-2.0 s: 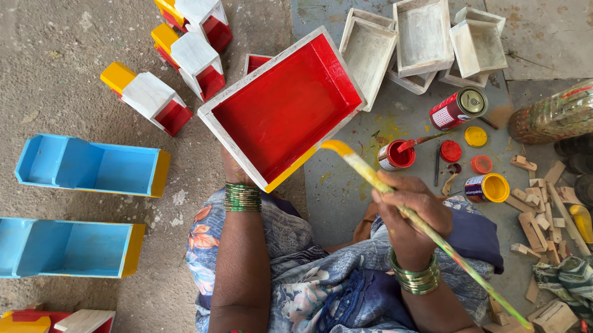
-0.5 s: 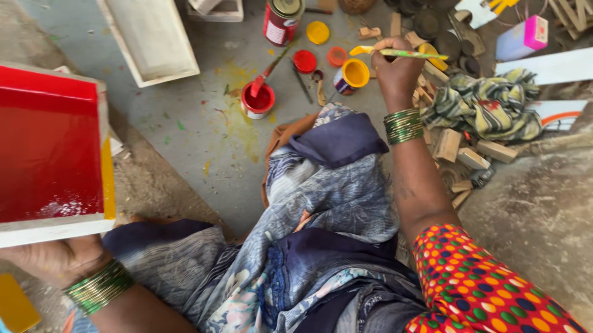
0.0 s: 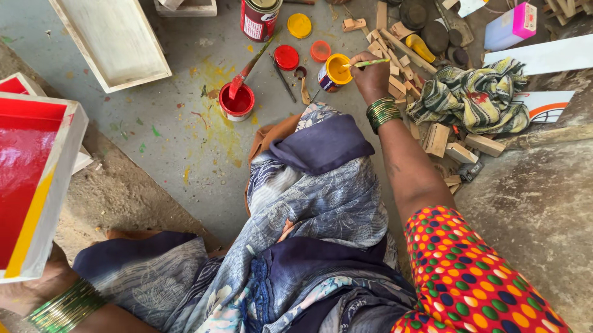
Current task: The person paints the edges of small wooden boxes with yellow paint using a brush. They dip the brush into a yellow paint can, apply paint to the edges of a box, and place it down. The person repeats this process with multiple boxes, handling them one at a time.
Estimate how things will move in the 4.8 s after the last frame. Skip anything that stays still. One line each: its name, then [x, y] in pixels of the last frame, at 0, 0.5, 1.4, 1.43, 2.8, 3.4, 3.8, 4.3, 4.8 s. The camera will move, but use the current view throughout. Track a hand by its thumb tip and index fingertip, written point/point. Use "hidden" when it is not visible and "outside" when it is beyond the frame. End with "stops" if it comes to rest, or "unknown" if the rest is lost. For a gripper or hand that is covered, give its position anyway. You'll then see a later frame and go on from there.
wooden box with red interior and yellow edge: [30, 183] [27, 177] outside outside [20, 153] [23, 155] [42, 147] [54, 149] [44, 158]
long green-handled paintbrush with yellow tip: [366, 63] [370, 61] [361, 52] [350, 64] [233, 186] [231, 165] [249, 145] [236, 144] [251, 144]
left hand: outside outside outside outside outside outside outside/[7, 184] [18, 228]/[39, 189] outside/[22, 180]
right hand: [351, 66]/[352, 63] [355, 65]/[356, 61] [344, 56]/[358, 49] [330, 69]/[345, 60] [182, 192]/[187, 185] [178, 171]/[183, 165] [197, 151]/[204, 143] [186, 149]/[190, 143] [199, 145]/[206, 138]

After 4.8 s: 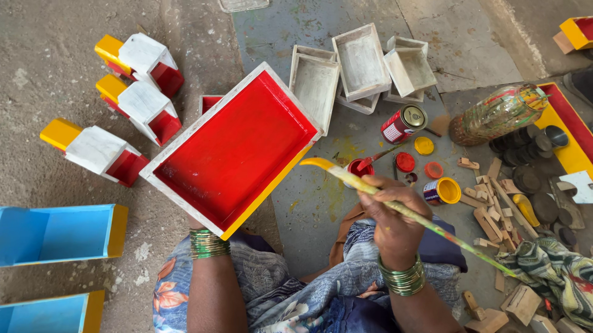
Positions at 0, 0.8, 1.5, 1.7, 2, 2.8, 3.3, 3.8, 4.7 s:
wooden box with red interior and yellow edge: [231, 151] [226, 156] [226, 156] [229, 152] [213, 138] [217, 157] [218, 154] [222, 151] [212, 136]
long green-handled paintbrush with yellow tip: [408, 213] [426, 202] [437, 190] [449, 200] [440, 204] [380, 257] [350, 248] [344, 278] [408, 203]
left hand: [181, 174]/[208, 157] [182, 165]/[209, 148] [181, 162]/[207, 144] [177, 169]/[203, 150] [171, 179]/[194, 157] [158, 199]/[188, 168] [155, 199]/[183, 168] [163, 194]/[189, 166] [170, 176]/[187, 150]
right hand: [366, 195]/[378, 193] [382, 181]/[394, 179] [391, 168]/[404, 164] [410, 184]/[424, 179] [413, 196]/[423, 188] [338, 219]/[348, 217] [316, 213]/[321, 211] [307, 248]/[313, 249] [403, 207]/[409, 203]

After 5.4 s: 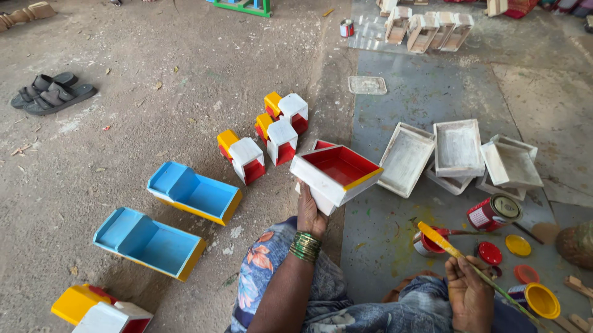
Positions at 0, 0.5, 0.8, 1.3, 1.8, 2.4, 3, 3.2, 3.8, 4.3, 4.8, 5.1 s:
wooden box with red interior and yellow edge: [335, 173] [348, 175] [348, 176] [353, 171] [363, 174] [348, 179] [350, 179] [348, 180] [347, 181] [348, 180] [339, 182] [304, 177]
long green-handled paintbrush with yellow tip: [476, 271] [483, 275] [482, 217] [519, 239] [490, 283] [409, 256] [396, 250] [368, 253] [365, 260] [371, 261] [433, 258] outside
left hand: [300, 179]/[314, 171] [311, 184]/[328, 175] [309, 185]/[324, 177] [314, 185]/[329, 176] [318, 184]/[331, 178] [309, 185]/[325, 180] [309, 185]/[326, 180] [307, 185]/[325, 180] [305, 185]/[326, 179] [306, 184]/[325, 179] [305, 193]/[314, 191] [277, 197]/[290, 195]
right hand: [465, 257]/[471, 255] [471, 257]/[475, 254] [489, 214]/[495, 213] [523, 234]/[528, 233] [449, 258]/[465, 257] [369, 231]/[379, 227] [365, 219]/[372, 217] [345, 226]/[350, 225] [343, 239]/[345, 234] [346, 240]/[349, 236] [398, 224]/[406, 222] [544, 261]/[555, 261]

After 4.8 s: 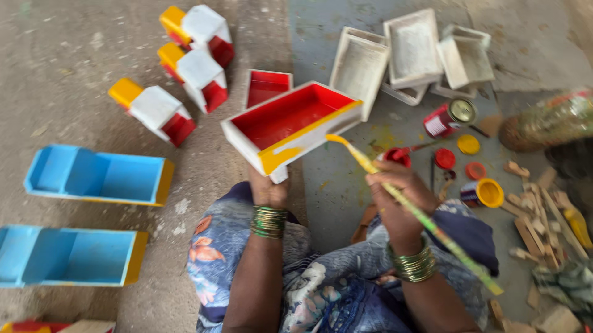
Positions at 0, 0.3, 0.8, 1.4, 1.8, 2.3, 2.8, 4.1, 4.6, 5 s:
wooden box with red interior and yellow edge: [291, 126] [248, 127] [246, 134] [247, 127] [279, 130] [287, 118] stops
long green-handled paintbrush with yellow tip: [415, 213] [567, 214] [532, 208] [528, 202] [590, 201] [404, 214] [310, 231] [312, 240] [402, 213] [374, 212]
left hand: [254, 149]/[264, 143] [221, 160]/[236, 154] [216, 149]/[229, 151] [211, 148]/[227, 146] [244, 155]/[255, 149] [251, 144]/[263, 136] [249, 143]/[261, 131] [251, 144]/[266, 136] [246, 145]/[261, 133] [245, 144]/[261, 131]
right hand: [371, 179]/[381, 176] [515, 178]/[526, 176] [510, 202]/[515, 201] [515, 202]/[523, 201] [572, 193]/[583, 192] [365, 178]/[378, 175] [289, 200]/[291, 195] [289, 215]/[295, 216] [350, 174]/[359, 174] [328, 178]/[334, 181]

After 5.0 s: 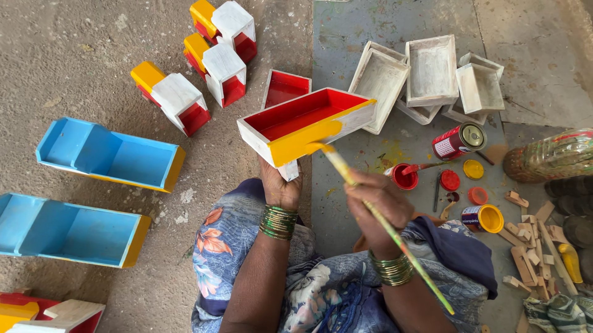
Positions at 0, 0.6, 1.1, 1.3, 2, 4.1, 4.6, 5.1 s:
wooden box with red interior and yellow edge: [305, 126] [308, 126] [307, 127] [304, 127] [257, 124] [315, 141] [251, 138] [298, 120]
long green-handled paintbrush with yellow tip: [385, 225] [375, 238] [373, 239] [393, 227] [552, 263] hidden hidden hidden
left hand: [260, 144]/[276, 133] [262, 145]/[278, 134] [262, 146]/[278, 137] [259, 145]/[275, 137] [226, 153]/[243, 146] [254, 165]/[279, 147] [201, 194]/[195, 159] [240, 155]/[269, 135]
right hand: [343, 187]/[350, 190] [330, 203]/[339, 207] [329, 204]/[338, 206] [351, 188]/[359, 189] [529, 235]/[542, 237] unknown

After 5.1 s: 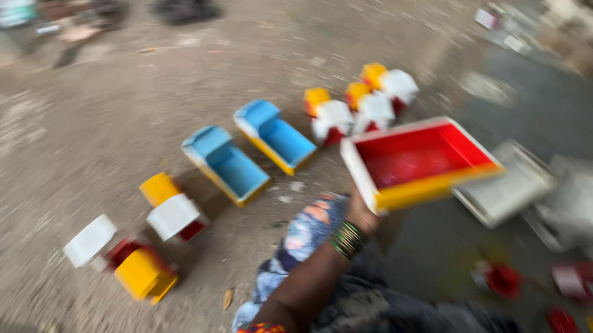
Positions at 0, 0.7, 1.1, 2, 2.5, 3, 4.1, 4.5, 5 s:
wooden box with red interior and yellow edge: [419, 163] [365, 158] [358, 161] [381, 162] [394, 166] [398, 169] [390, 172] stops
long green-handled paintbrush with yellow tip: hidden outside outside outside outside [580, 308] [482, 249] [429, 251] [461, 256]
left hand: [359, 167]/[388, 164] [333, 159]/[348, 160] [328, 154]/[338, 156] [361, 150]/[370, 153] [369, 157]/[379, 161] [354, 172]/[366, 171] [353, 175]/[365, 175] stops
right hand: outside outside outside outside outside [562, 294]/[577, 296] [462, 209]/[468, 204] [421, 213]/[427, 212] [444, 213]/[451, 211]

